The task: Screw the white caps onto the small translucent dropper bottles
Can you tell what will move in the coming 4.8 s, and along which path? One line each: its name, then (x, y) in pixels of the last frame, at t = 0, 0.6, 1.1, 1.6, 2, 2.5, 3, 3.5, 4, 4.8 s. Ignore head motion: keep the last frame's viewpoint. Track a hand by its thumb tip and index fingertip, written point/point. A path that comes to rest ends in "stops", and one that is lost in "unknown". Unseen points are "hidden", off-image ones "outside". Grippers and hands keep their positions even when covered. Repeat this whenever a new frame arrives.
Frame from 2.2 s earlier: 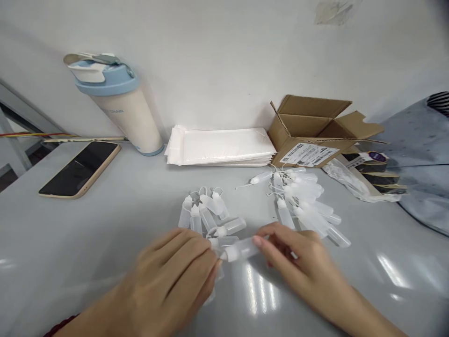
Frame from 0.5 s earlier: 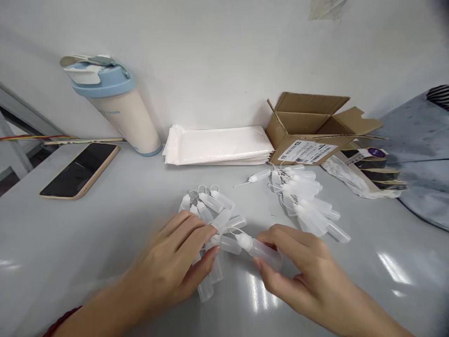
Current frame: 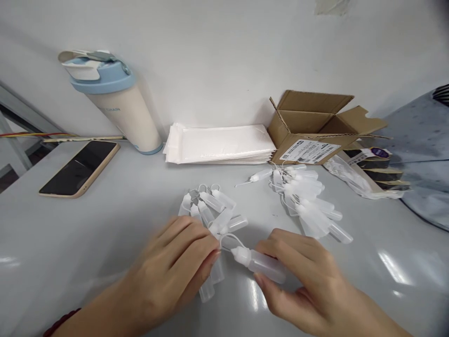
small translucent dropper bottle: (259, 263) (259, 267) (260, 269) (261, 271) (260, 272) (256, 294) (250, 287) (252, 271) (250, 296) (255, 282)
left hand: (207, 246)/(220, 254) (206, 251)/(222, 260) (206, 253)/(221, 262) (209, 255)/(220, 263) (214, 263)/(226, 274) (218, 307)/(230, 311) (217, 290)/(231, 297) (214, 263)/(217, 276) (217, 286)/(228, 297) (218, 277)/(227, 283)
right hand: (265, 269)/(260, 273) (266, 270)/(255, 269) (267, 273)/(256, 272) (269, 275)/(257, 273) (262, 270)/(256, 276) (260, 267)/(265, 291) (259, 267)/(258, 289) (253, 260)/(263, 278) (258, 288)/(263, 303) (251, 281)/(265, 296)

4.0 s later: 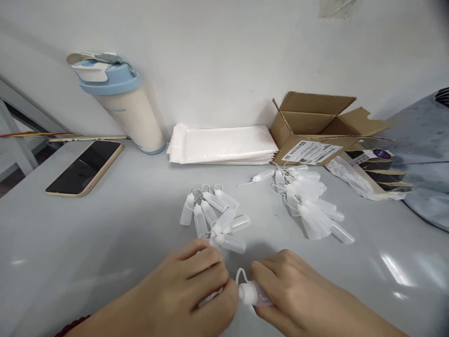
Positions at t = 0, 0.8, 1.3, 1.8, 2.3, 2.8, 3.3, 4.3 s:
small translucent dropper bottle: (255, 294) (259, 280) (255, 281) (259, 280) (227, 211) (223, 206) stops
small translucent dropper bottle: (316, 219) (316, 219) (316, 219) (316, 219) (312, 216) (310, 215) (302, 218) (281, 264)
left hand: (223, 283)/(233, 295) (223, 275)/(232, 281) (211, 272)/(229, 288) (215, 268)/(231, 272) (198, 225)/(203, 231) (197, 219)/(199, 229) (206, 234)/(211, 242) (224, 260)/(231, 267)
right hand: (261, 287)/(266, 301) (255, 279)/(269, 294) (257, 282)/(263, 291) (257, 283)/(266, 294) (271, 227)/(277, 226) (305, 217)/(313, 215) (297, 213)/(296, 213) (274, 262)/(261, 262)

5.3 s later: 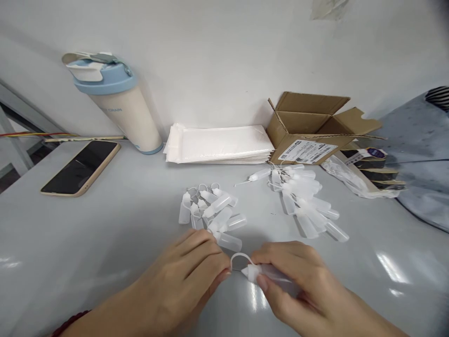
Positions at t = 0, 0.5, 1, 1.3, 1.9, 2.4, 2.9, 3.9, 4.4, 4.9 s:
small translucent dropper bottle: (267, 276) (268, 279) (268, 283) (267, 287) (260, 263) (261, 269) (260, 273) (257, 269) (256, 273) (254, 262)
left hand: (220, 264)/(231, 278) (223, 272)/(234, 282) (222, 275)/(238, 287) (224, 278)/(237, 292) (214, 258)/(226, 264) (214, 267)/(228, 277) (217, 271)/(232, 283) (216, 261)/(229, 273) (217, 266)/(228, 282) (215, 259)/(226, 274)
right hand: (265, 272)/(248, 279) (264, 275)/(245, 277) (267, 283)/(246, 283) (264, 284)/(242, 284) (251, 275)/(247, 263) (251, 281)/(245, 273) (249, 290)/(247, 287) (248, 284)/(240, 272) (244, 288)/(236, 276) (243, 280)/(239, 258)

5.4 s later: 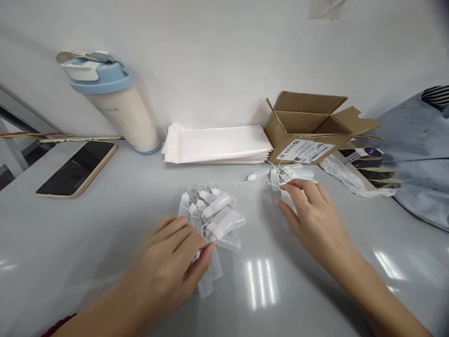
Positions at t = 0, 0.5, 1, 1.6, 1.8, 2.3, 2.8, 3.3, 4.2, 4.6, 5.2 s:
small translucent dropper bottle: (296, 186) (293, 194) (271, 215) (257, 244) (255, 251) (256, 256) (254, 260) (252, 265) (248, 275) (256, 266) (254, 271)
left hand: (205, 242)/(201, 262) (206, 243)/(190, 273) (206, 241)/(198, 267) (210, 251)/(222, 260) (215, 255)/(224, 268) (216, 256)/(224, 272) (215, 261)/(224, 274) (216, 267)/(227, 279) (221, 275)/(224, 290) (217, 273)/(226, 283) (215, 276)/(234, 283)
right hand: (281, 198)/(282, 189) (292, 194)/(287, 184) (278, 209)/(267, 204) (262, 231)/(250, 229) (261, 239)/(250, 236) (259, 243)/(247, 240) (256, 246)/(247, 249) (251, 255)/(245, 257) (242, 266)/(238, 267) (250, 262)/(244, 260) (249, 263)/(244, 265)

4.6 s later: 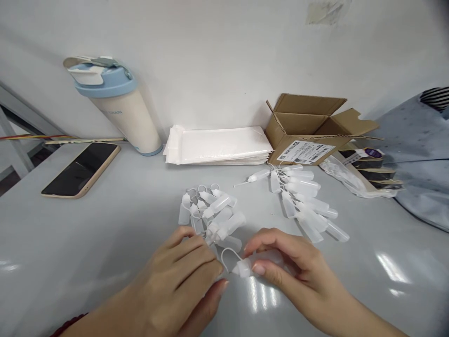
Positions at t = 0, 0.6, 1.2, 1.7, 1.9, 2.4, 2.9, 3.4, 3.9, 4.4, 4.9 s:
small translucent dropper bottle: (256, 265) (254, 270) (251, 256) (250, 258) (250, 259) (245, 243) (222, 211) stops
small translucent dropper bottle: (258, 175) (258, 175) (258, 175) (258, 175) (258, 175) (258, 175) (258, 175) (256, 177) (256, 188) (259, 229) (264, 248)
left hand: (217, 273)/(226, 283) (216, 276)/(234, 282) (214, 263)/(215, 286) (217, 267)/(227, 287) (217, 266)/(221, 294) (208, 255)/(215, 270) (196, 226)/(205, 221) (190, 222)/(201, 215) (188, 223)/(201, 216) (200, 236)/(211, 212) (207, 252)/(223, 244)
right hand: (250, 262)/(245, 260) (249, 263)/(244, 265) (251, 263)/(243, 249) (251, 266)/(241, 254) (250, 267)/(240, 253) (262, 248)/(247, 234) (274, 206)/(268, 193) (267, 179)/(256, 175) (265, 196)/(255, 188) (269, 236)/(248, 222) (271, 252)/(248, 241)

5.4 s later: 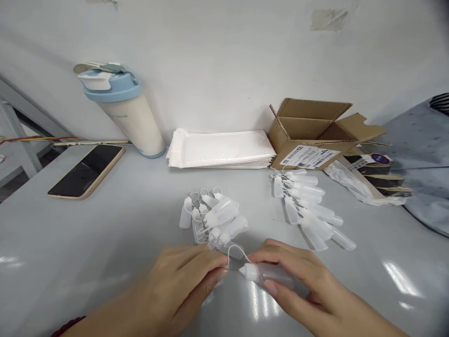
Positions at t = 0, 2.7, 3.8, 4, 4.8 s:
small translucent dropper bottle: (265, 274) (260, 282) (260, 271) (260, 274) (257, 276)
right hand: (268, 283)/(248, 267) (258, 297)/(240, 268) (267, 281)/(249, 259) (267, 287)/(247, 260) (263, 290)/(247, 262)

